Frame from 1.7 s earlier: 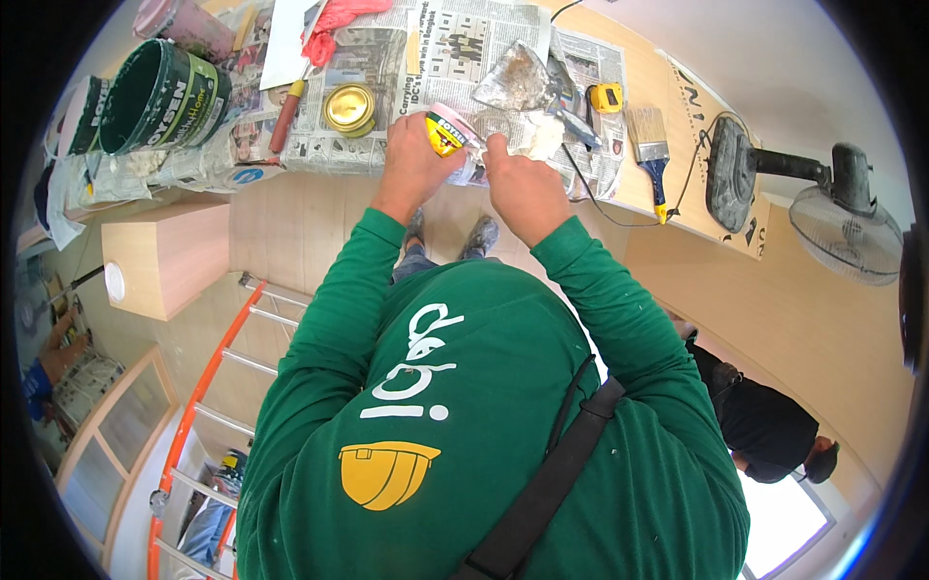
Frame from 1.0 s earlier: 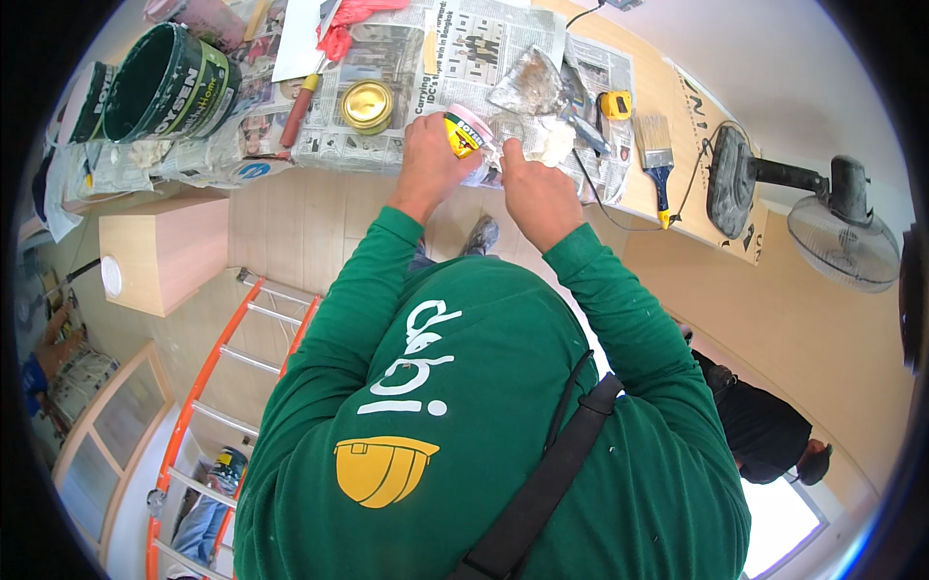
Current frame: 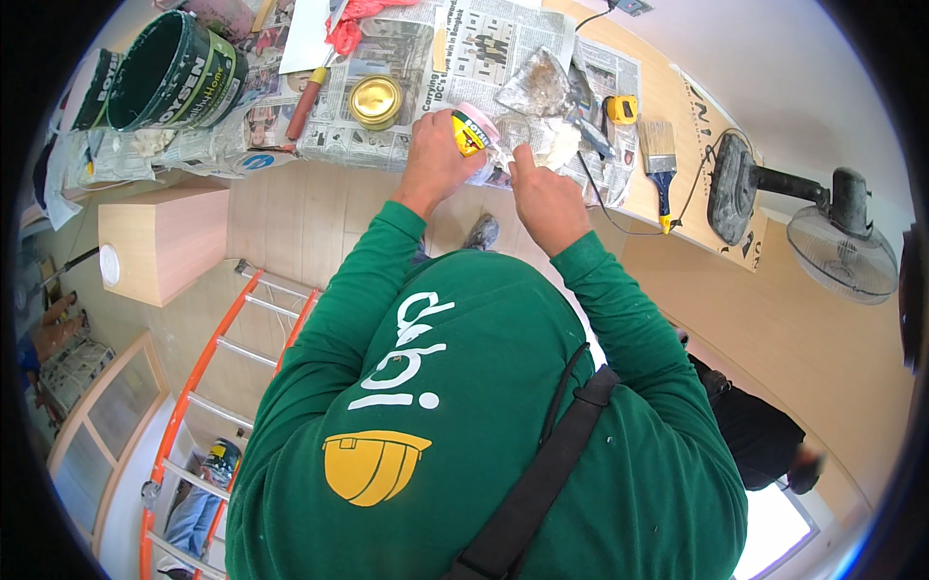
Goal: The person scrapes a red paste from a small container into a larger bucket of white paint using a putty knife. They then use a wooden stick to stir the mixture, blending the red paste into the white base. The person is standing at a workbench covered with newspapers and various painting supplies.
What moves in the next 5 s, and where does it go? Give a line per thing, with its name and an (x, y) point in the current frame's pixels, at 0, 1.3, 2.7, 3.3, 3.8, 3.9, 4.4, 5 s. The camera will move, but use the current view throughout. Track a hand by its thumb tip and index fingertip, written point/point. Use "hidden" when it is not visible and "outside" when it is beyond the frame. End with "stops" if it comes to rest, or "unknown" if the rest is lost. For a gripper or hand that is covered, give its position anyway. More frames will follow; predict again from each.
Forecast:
slim paint-stained utility knife: (501, 157) (507, 160) (514, 165) (559, 148) (547, 87) (556, 96) stops
wide putty knife with blue-grey handle: (549, 94) (549, 94) (549, 94) (549, 94) (549, 94) (549, 94) (549, 94) (594, 60)
left hand: (481, 156)/(455, 116) (478, 150)/(459, 120) (481, 149)/(458, 120) (481, 148)/(464, 121) (480, 141)/(448, 99) (483, 145)/(448, 96) (495, 142)/(447, 120) (484, 144)/(441, 101)
right hand: (517, 174)/(526, 169) (514, 178)/(528, 173) (527, 190)/(538, 186) (552, 162)/(558, 164) (548, 95)/(560, 80) (570, 101)/(582, 86) (638, 146)/(648, 139) (584, 83)/(596, 73)

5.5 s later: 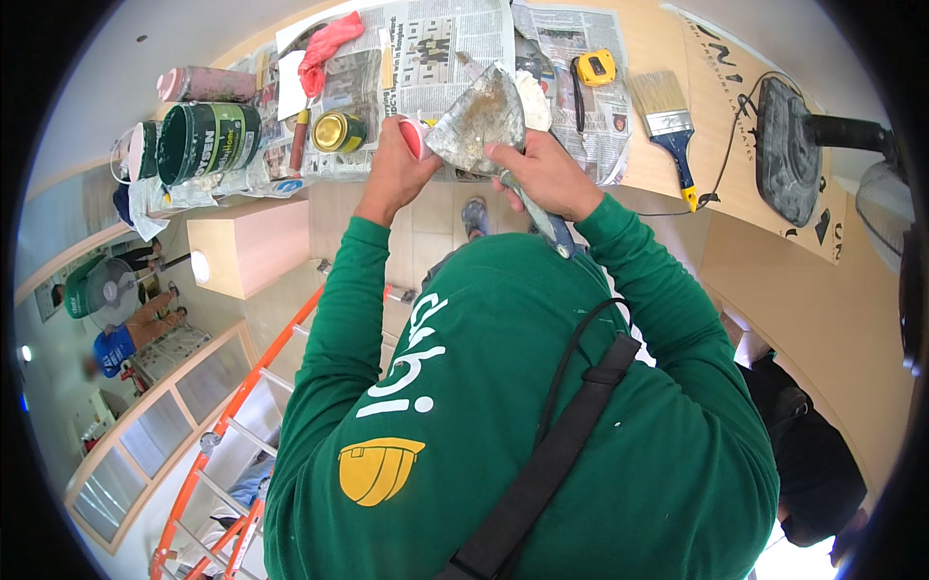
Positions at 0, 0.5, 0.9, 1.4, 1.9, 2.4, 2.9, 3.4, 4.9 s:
small yellow and green Boysen tub with pink-red lid: (418, 139) (421, 142) (428, 142) (452, 136) (448, 133) stops
wide putty knife with blue-grey handle: (488, 130) (480, 131) (475, 128) (508, 115) (519, 113) (450, 116) (464, 94) (466, 116) (584, 66)
left hand: (445, 152)/(406, 120) (445, 155)/(407, 118) (447, 155)/(413, 117) (469, 152)/(433, 106) (467, 152)/(431, 104) (460, 151)/(429, 106) (460, 150)/(428, 105) (463, 147)/(435, 108) (473, 156)/(421, 104)
right hand: (488, 150)/(483, 159) (483, 150)/(481, 165) (481, 152)/(500, 176) (507, 135)/(517, 145) (511, 128)/(515, 145) (474, 155)/(481, 146) (470, 135)/(487, 140) (485, 138)/(482, 131) (469, 141)/(470, 141)

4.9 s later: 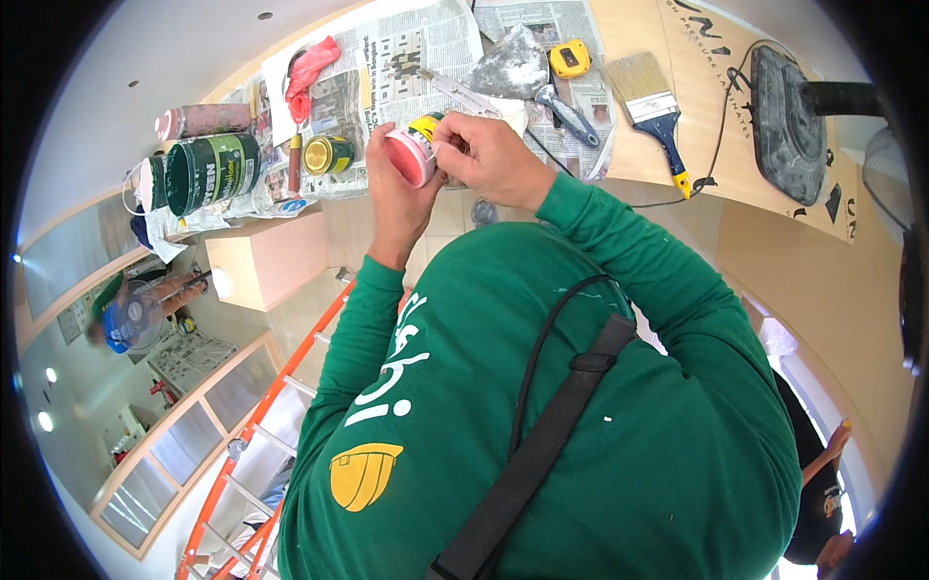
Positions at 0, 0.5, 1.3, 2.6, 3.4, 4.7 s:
small yellow and green Boysen tub with pink-red lid: (415, 151) (404, 149) (394, 146) (353, 150) (360, 172) (378, 173)
left hand: (449, 166)/(391, 124) (441, 159)/(386, 120) (412, 159)/(372, 139) (360, 144)/(340, 133) (296, 176)/(381, 130) (323, 156)/(401, 135)
right hand: (436, 155)/(439, 153) (425, 143)/(425, 133) (415, 175)/(414, 172) (505, 88)/(497, 102) (527, 97)/(530, 83) (417, 156)/(401, 130)

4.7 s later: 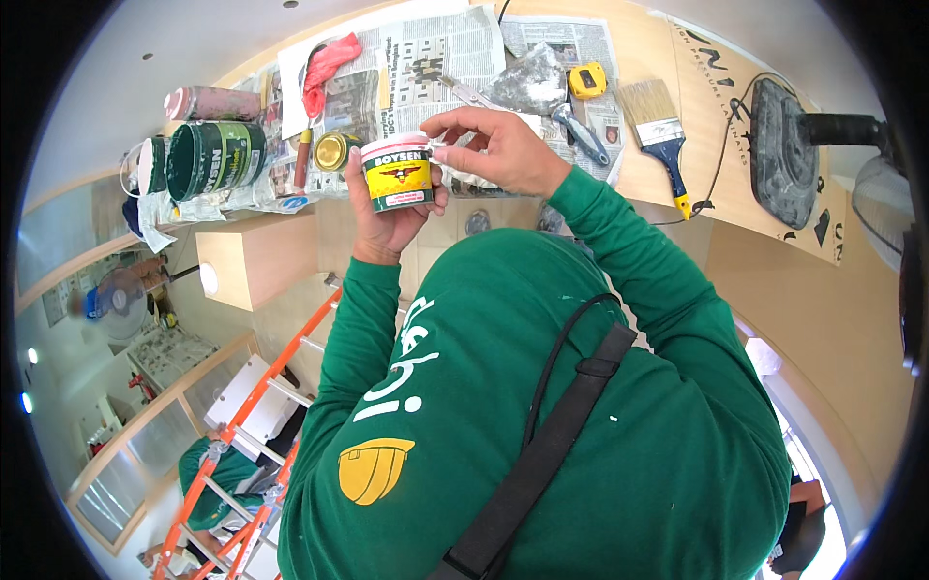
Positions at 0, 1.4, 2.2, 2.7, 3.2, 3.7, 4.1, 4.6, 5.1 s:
small yellow and green Boysen tub with pink-red lid: (398, 173) (404, 173) (418, 152) (417, 139) stops
slim paint-stained utility knife: (467, 93) (467, 93) (478, 141) (451, 133) (445, 135) (445, 135) (443, 137) (441, 134) (434, 133)
left hand: (344, 149)/(425, 137) (371, 148)/(415, 144) (391, 132)/(414, 125) (394, 112)/(419, 118) stops
right hand: (442, 158)/(428, 132) (481, 136)/(493, 134) (479, 156)/(481, 138) (467, 150)/(470, 130) (460, 152)/(463, 132) (457, 143)/(458, 137) (463, 160)/(455, 126) (465, 167)/(446, 122) (466, 170)/(443, 125)

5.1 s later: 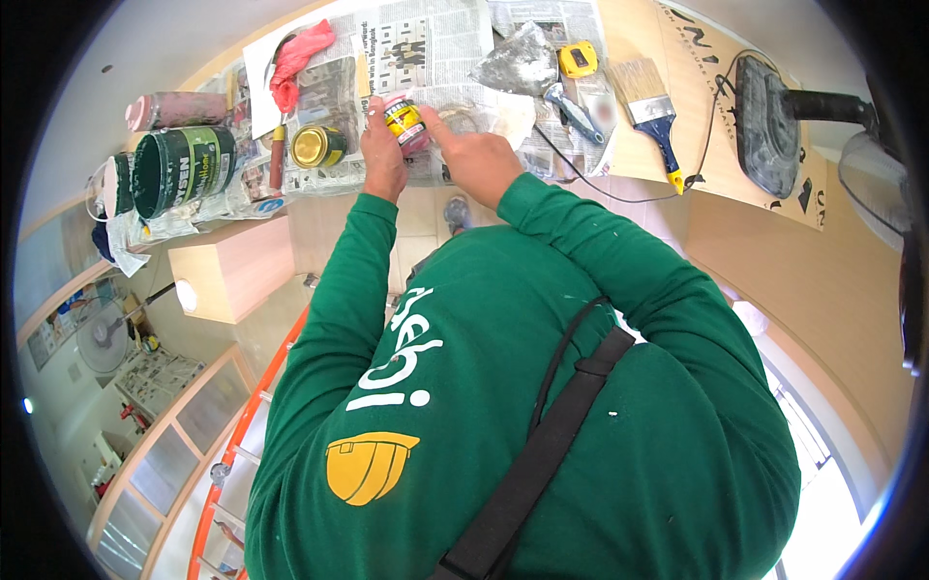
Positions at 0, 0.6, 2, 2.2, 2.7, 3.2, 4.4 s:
small yellow and green Boysen tub with pink-red lid: (404, 123) (406, 121) (414, 116) (415, 114) (420, 107) (410, 112) (428, 136)
slim paint-stained utility knife: (424, 117) (423, 113) (434, 109) (434, 107) (443, 101) (432, 101) (485, 68)
left hand: (374, 99)/(400, 103) (375, 99)/(399, 101) (378, 98)/(405, 102) (381, 93)/(406, 100) (386, 86)/(409, 95) (377, 88)/(398, 98) (373, 103)/(448, 97)
right hand: (457, 155)/(432, 109) (458, 151)/(427, 111) (468, 159)/(443, 107) (467, 154)/(441, 106) (456, 142)/(445, 93) (447, 135)/(435, 95) (469, 86)/(467, 113)

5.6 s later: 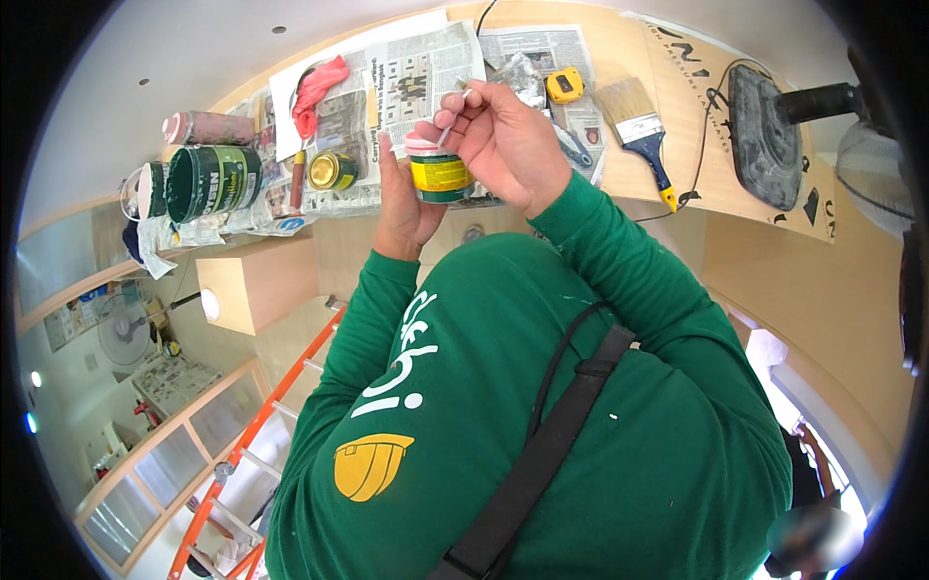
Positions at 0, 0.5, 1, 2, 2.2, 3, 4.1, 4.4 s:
small yellow and green Boysen tub with pink-red lid: (438, 165) (457, 172) (434, 178) (411, 207) (368, 216) (213, 195) (403, 134) (392, 132)
wide putty knife with blue-grey handle: (523, 81) (523, 81) (523, 81) (523, 81) (523, 81) (523, 81) (549, 33) (495, 76)
left hand: (368, 139)/(441, 120) (405, 144)/(462, 138) (379, 172)/(442, 142) (382, 187)/(426, 174) (337, 195)/(398, 183) (254, 186)/(247, 145) (403, 135)/(374, 125) (409, 131)/(372, 122)
right hand: (484, 82)/(482, 103) (505, 80)/(519, 101) (453, 143)/(467, 148) (413, 211)/(383, 184) (498, 123)/(471, 104) (523, 110)/(517, 95) (566, 71)/(579, 38) (510, 91)/(510, 95)

